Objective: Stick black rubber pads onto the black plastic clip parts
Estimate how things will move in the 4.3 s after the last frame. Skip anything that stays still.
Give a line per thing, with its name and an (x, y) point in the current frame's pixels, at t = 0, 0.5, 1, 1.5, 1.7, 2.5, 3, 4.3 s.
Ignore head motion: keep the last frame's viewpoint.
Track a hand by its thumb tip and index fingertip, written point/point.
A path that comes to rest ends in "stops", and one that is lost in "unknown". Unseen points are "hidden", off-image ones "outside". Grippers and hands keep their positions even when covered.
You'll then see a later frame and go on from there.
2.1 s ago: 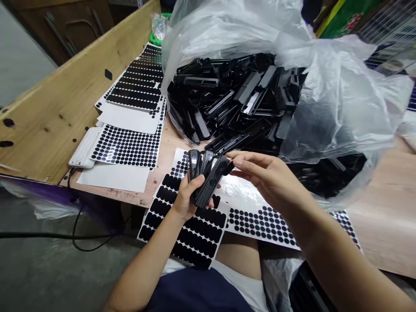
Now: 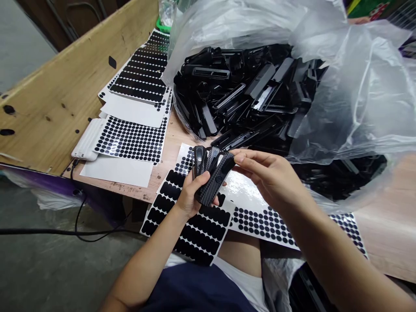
bunch of black plastic clips: (211, 174) (206, 170) (202, 166) (203, 172) (207, 177) (218, 175) (215, 174) (214, 176)
oval black rubber pad: (229, 162) (247, 152) (247, 175) (260, 185) (263, 185) (238, 167) (231, 166) (228, 166)
right hand: (234, 156)/(230, 157) (262, 146)/(244, 146) (259, 174)/(249, 170) (276, 192)/(262, 183) (276, 185)/(264, 181) (242, 160)/(240, 161) (235, 161)/(236, 163) (233, 162)/(233, 162)

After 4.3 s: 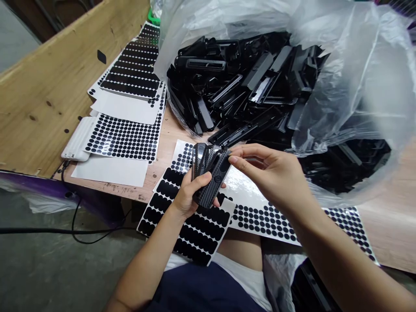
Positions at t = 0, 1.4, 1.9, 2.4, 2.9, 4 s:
right hand: (228, 158)/(229, 158) (228, 155)/(225, 143) (220, 154)/(217, 153) (263, 195)/(259, 193) (268, 198)/(272, 203) (219, 173)/(224, 181)

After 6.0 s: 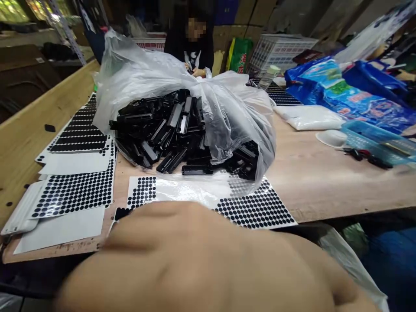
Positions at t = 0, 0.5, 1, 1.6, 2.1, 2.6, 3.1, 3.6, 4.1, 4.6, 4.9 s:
bunch of black plastic clips: hidden hidden hidden (157, 157) (156, 210) (180, 220) (148, 211) (150, 208) (145, 211) (148, 209) (150, 209)

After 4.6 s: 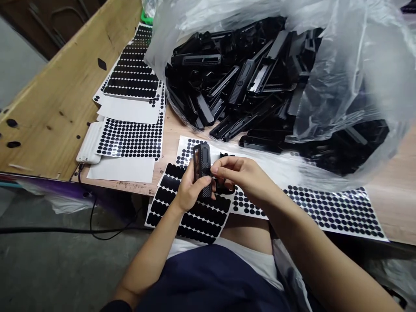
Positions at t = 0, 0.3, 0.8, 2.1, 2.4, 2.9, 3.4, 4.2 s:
bunch of black plastic clips: (203, 169) (203, 170) (204, 170) (193, 171) (185, 167) (188, 167) (192, 169) (192, 169)
left hand: (212, 175)/(209, 161) (213, 176)/(208, 153) (212, 176)/(208, 152) (189, 164)/(198, 161) (182, 161)/(192, 156) (188, 161)/(192, 155) stops
right hand: (208, 171)/(213, 174) (204, 171)/(210, 173) (199, 171)/(210, 174) (204, 155)/(203, 153) (206, 147)/(205, 152) (203, 151)/(208, 158) (194, 173)/(204, 174) (194, 173)/(203, 175)

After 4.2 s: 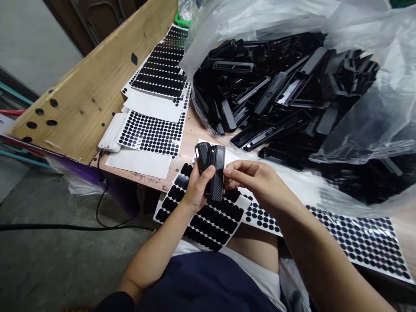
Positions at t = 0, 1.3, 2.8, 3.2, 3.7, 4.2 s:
bunch of black plastic clips: (212, 170) (212, 171) (222, 174) (226, 181) stops
oval black rubber pad: hidden hidden (238, 212) (244, 171) (241, 171) (239, 172)
left hand: (214, 163)/(213, 155) (221, 169)/(213, 157) (222, 168)/(226, 165) (228, 176)/(230, 168) stops
right hand: (220, 174)/(225, 177) (216, 173)/(226, 179) (244, 203)/(245, 206) (249, 170)/(251, 176) (244, 169)/(247, 173) (243, 166)/(244, 170)

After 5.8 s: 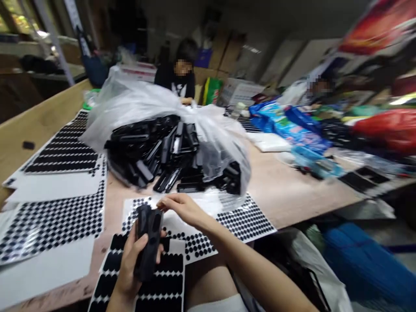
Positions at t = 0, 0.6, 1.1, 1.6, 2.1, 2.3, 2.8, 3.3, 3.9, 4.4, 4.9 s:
oval black rubber pad: hidden hidden (171, 249) (169, 240) (151, 225) stops
left hand: (150, 230)/(150, 219) (144, 222)/(152, 220) (141, 232)/(148, 226) (141, 232)/(152, 227) (143, 237)/(153, 232) (143, 237)/(153, 233) stops
right hand: (157, 201)/(157, 211) (140, 215)/(150, 217) (174, 239)/(175, 242) (172, 234)/(175, 235) (150, 223)/(159, 223) (149, 223)/(158, 223) (147, 224)/(158, 224) (146, 224)/(158, 225) (145, 225)/(158, 222) (147, 222)/(157, 221) (153, 222)/(155, 219)

